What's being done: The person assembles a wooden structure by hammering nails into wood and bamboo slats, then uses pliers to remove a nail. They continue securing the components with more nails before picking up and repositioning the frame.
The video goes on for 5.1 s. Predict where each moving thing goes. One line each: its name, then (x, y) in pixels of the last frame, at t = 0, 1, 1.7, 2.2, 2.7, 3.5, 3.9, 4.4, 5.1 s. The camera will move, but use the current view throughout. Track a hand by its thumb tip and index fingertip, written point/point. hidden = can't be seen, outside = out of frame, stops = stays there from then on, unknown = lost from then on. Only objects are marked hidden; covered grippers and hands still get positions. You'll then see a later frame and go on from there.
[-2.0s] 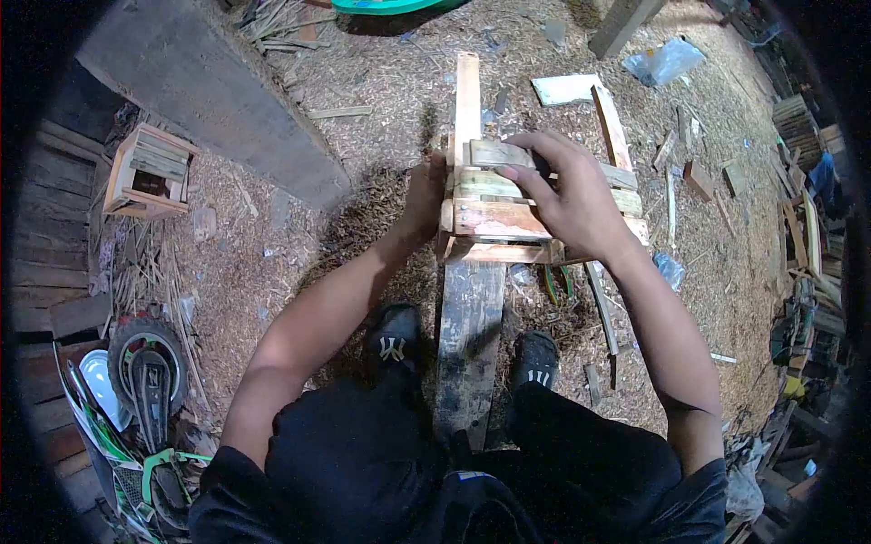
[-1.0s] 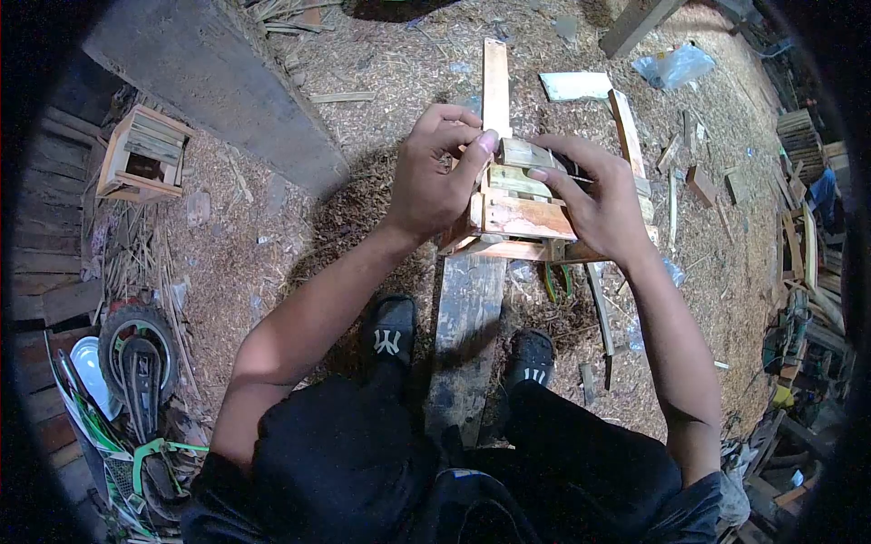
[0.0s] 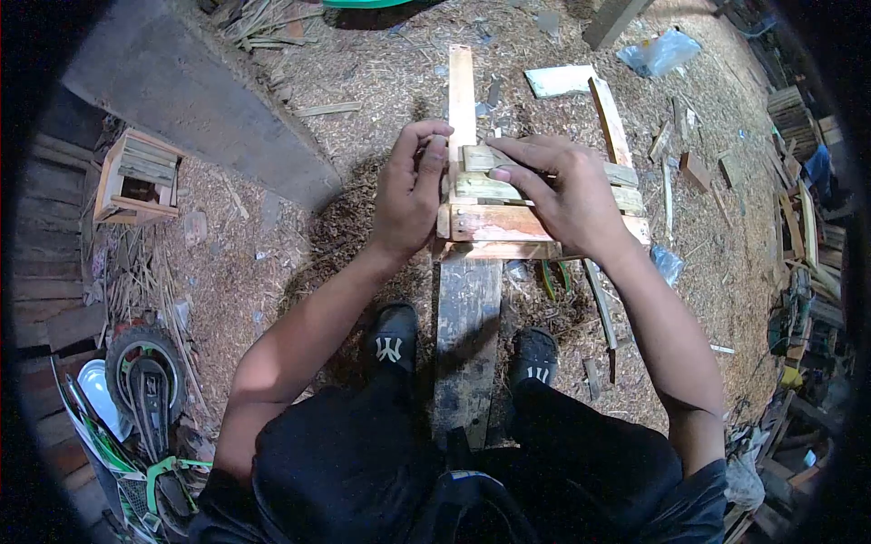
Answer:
wooden frame with four legs: (531, 201) (537, 204) (533, 210) (537, 214) (543, 220) (544, 218) (544, 207) (543, 206) (536, 198)
bamboo slat, grey outside and pale inside: (547, 163) (548, 170) (538, 192) (543, 196) (549, 205) (555, 200) (550, 190) (551, 189) (546, 180)
hammer with wooden handle: (599, 294) (599, 294) (599, 294) (599, 294) (599, 294) (612, 303) (702, 209) (578, 185) (569, 186)
left hand: (441, 142)/(449, 134) (483, 168)/(474, 163) (450, 187)/(452, 171) (454, 185)/(457, 172) (461, 194)/(459, 178) (472, 195)/(465, 173) (465, 188)/(466, 169) (469, 180)/(467, 168) (461, 183)/(461, 169)
right hand: (503, 175)/(499, 146) (503, 176)/(520, 153) (634, 209)/(628, 201) (638, 217)/(625, 200) (644, 228)/(634, 213) (616, 307)/(620, 298) (695, 278)/(689, 257) (623, 290)/(624, 226) (627, 283)/(612, 230)

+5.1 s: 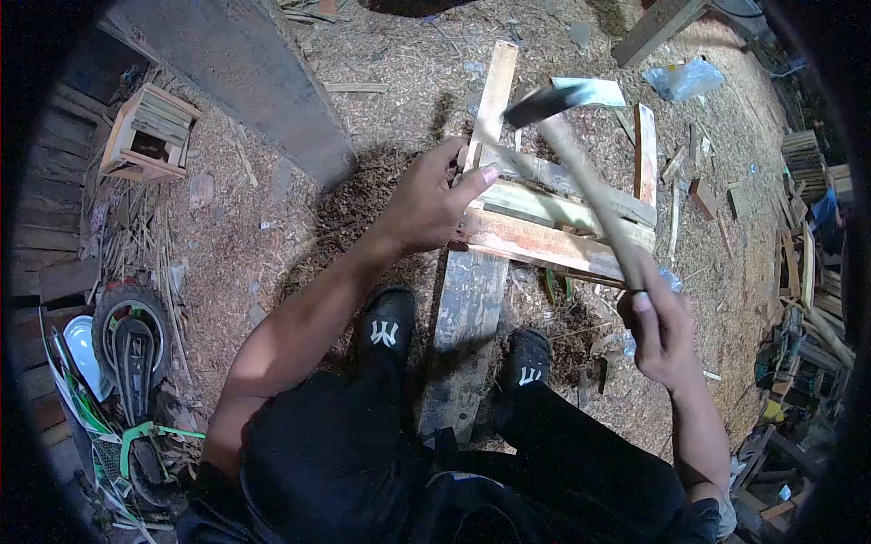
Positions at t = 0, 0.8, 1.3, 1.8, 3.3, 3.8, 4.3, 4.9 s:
wooden frame with four legs: (558, 199) (562, 200) (561, 201) (560, 200) (567, 215) (570, 216) (572, 209) (544, 127)
bamboo slat, grey outside and pale inside: (570, 182) (573, 183) (571, 184) (574, 185) (568, 203) (571, 204) (576, 204) (565, 180)
hammer with wooden handle: (593, 190) (564, 205) (626, 181) (575, 196) (584, 113) (594, 114) (565, 117) (676, 116)
left hand: (488, 173)/(488, 161) (514, 210)/(506, 159) (511, 207)/(501, 163) (517, 196)/(503, 161) (524, 208)/(512, 178) (536, 208)/(520, 183) (509, 139)/(514, 168) (524, 59)/(550, 93)
right hand: (638, 289)/(630, 238) (627, 297)/(613, 245) (642, 302)/(647, 247) (621, 296)/(613, 241) (569, 217)/(587, 210) (572, 217)/(595, 210) (569, 220)/(593, 215) (614, 190)/(627, 200)

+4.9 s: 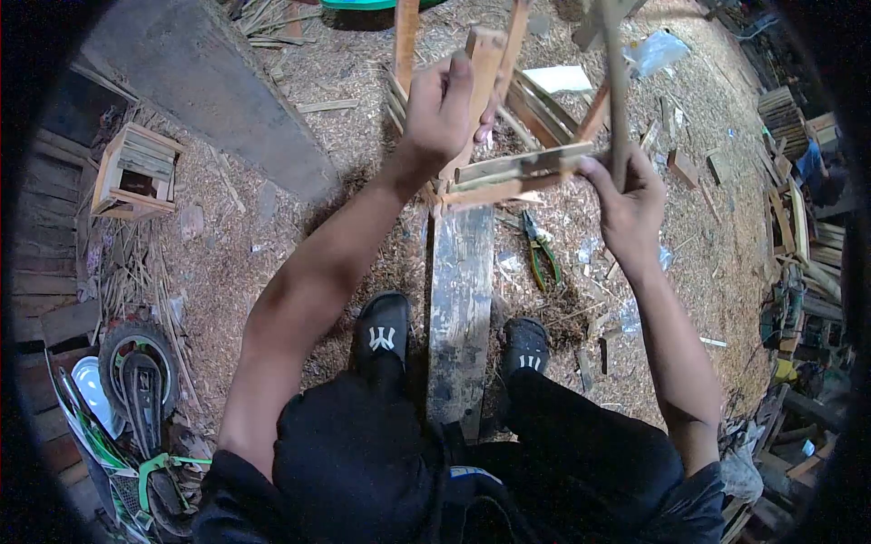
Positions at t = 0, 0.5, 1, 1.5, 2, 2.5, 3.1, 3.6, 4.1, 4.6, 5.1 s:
wooden frame with four legs: (497, 116) (449, 152) (449, 168) (448, 168) (457, 177) (462, 176) (463, 173) (466, 176) (464, 172) stops
bamboo slat, grey outside and pale inside: (524, 162) (484, 209) (507, 214) (505, 215) (518, 223) (518, 223) (520, 224) (524, 226) (526, 223) (553, 232) (553, 232)
hammer with wooden handle: (618, 82) (547, 237) (562, 251) (560, 236) (582, 221) (596, 240) (596, 232) (602, 230) (599, 220) (612, 267) (595, 265)
left hand: (466, 56)/(498, 84) (419, 195)/(463, 215) (422, 197)/(445, 232) (418, 191)/(444, 230) (463, 232)/(463, 258) (475, 236)/(469, 265) (471, 230)/(473, 261) (487, 241)/(477, 267) (482, 230)/(481, 263) (466, 217)/(476, 256) (400, 148)/(443, 194)
right hand: (574, 165)/(589, 173) (567, 297)/(565, 302) (560, 279)/(571, 292) (561, 258)/(568, 266) (591, 265)/(588, 248) (603, 268)/(598, 248) (602, 262)/(595, 225) (611, 259)/(595, 221) (609, 248)/(605, 217) (623, 286)/(617, 273) (606, 295)/(614, 299)

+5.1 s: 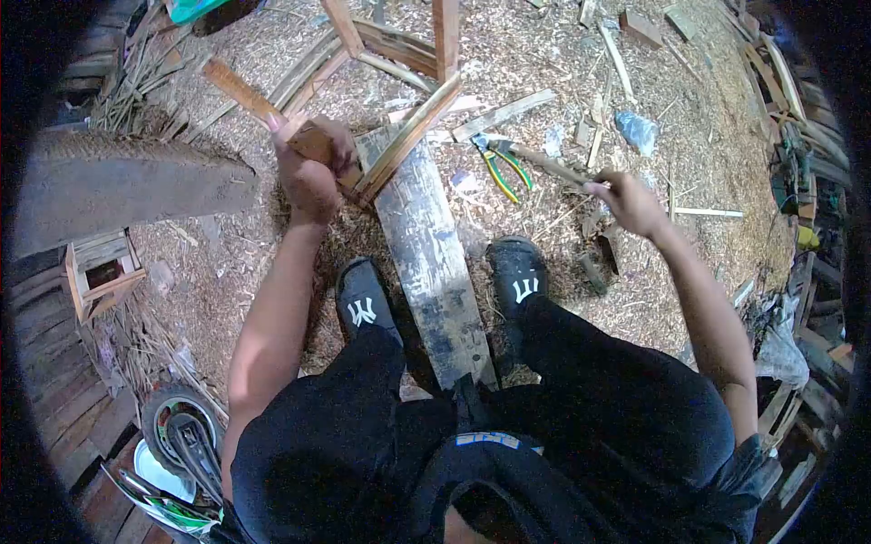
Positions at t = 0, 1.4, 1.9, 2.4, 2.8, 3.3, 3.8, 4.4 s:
bamboo slat, grey outside and pale inside: (505, 114) (505, 122) (488, 172) (404, 191) (408, 187) stops
hammer with wooden handle: (547, 163) (578, 193) (578, 193) (578, 193) (578, 193) (493, 160) (457, 159) (465, 153)
left hand: (259, 129)/(331, 149) (247, 173)/(286, 156) (323, 207)/(336, 210) (368, 226)/(351, 216) (377, 222)/(356, 209) (378, 229)/(371, 214) stops
right hand: (587, 189)/(600, 191) (559, 126)/(544, 121) (538, 170)/(526, 157) (441, 177)/(436, 153) (532, 156)/(539, 135) (541, 170)/(533, 150) (516, 161)/(491, 136) (522, 155)/(490, 135)

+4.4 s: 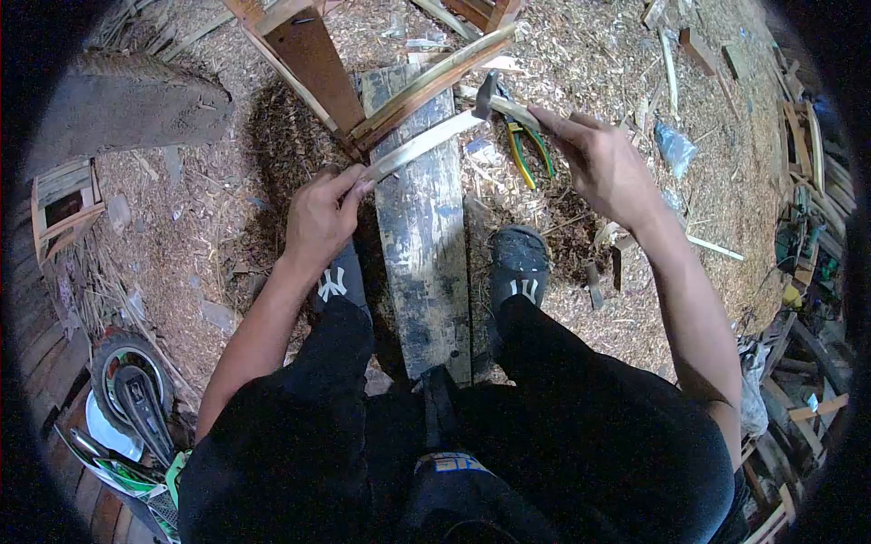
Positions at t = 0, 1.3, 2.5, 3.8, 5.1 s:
bamboo slat, grey outside and pale inside: (419, 144) (434, 156) (454, 155) (431, 190) (425, 209)
hammer with wooden handle: (528, 120) (531, 160) (610, 179) (636, 172) (636, 172)
pliers with green and yellow handles: (519, 133) (519, 133) (519, 133) (506, 163) (519, 137)
left hand: (366, 185)/(362, 167) (394, 180)/(397, 170) (431, 138)/(439, 133) (461, 150)/(459, 134) (463, 176)/(475, 150)
right hand: (571, 141)/(540, 107) (504, 146)/(509, 143) (612, 175)/(624, 162) (526, 231)/(483, 162) (537, 213)/(514, 135)

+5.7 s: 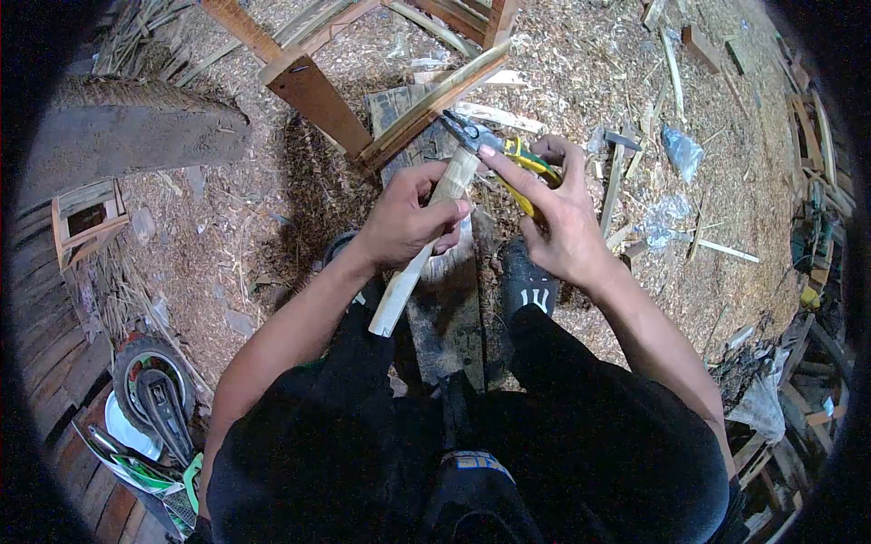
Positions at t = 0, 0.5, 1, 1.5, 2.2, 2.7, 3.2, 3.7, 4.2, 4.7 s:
bamboo slat, grey outside and pale inside: (425, 241) (424, 241) (419, 254) (424, 264) (436, 265) (433, 251) (434, 259) (427, 270) (434, 272) (443, 257)
pliers with green and yellow handles: (499, 152) (510, 165) (523, 174) (540, 184) (551, 186) (550, 184) (545, 180) (557, 198) (569, 207) (556, 194)
left hand: (469, 207)/(475, 196) (469, 213)/(467, 213) (472, 223)/(458, 225) (483, 228)/(507, 228) (496, 230)/(511, 229) (485, 213)/(498, 207) (488, 221)/(501, 218) (484, 241)/(509, 238) (493, 259)/(512, 261) (497, 234)/(513, 238)
right hand: (532, 208)/(487, 154) (541, 215)/(519, 143) (562, 204)/(562, 168) (570, 193)/(567, 160) (578, 206)/(564, 171) (583, 206)/(571, 152) (577, 203)/(570, 150) (589, 204)/(585, 172) (590, 212)/(582, 185) (558, 237)/(548, 210)

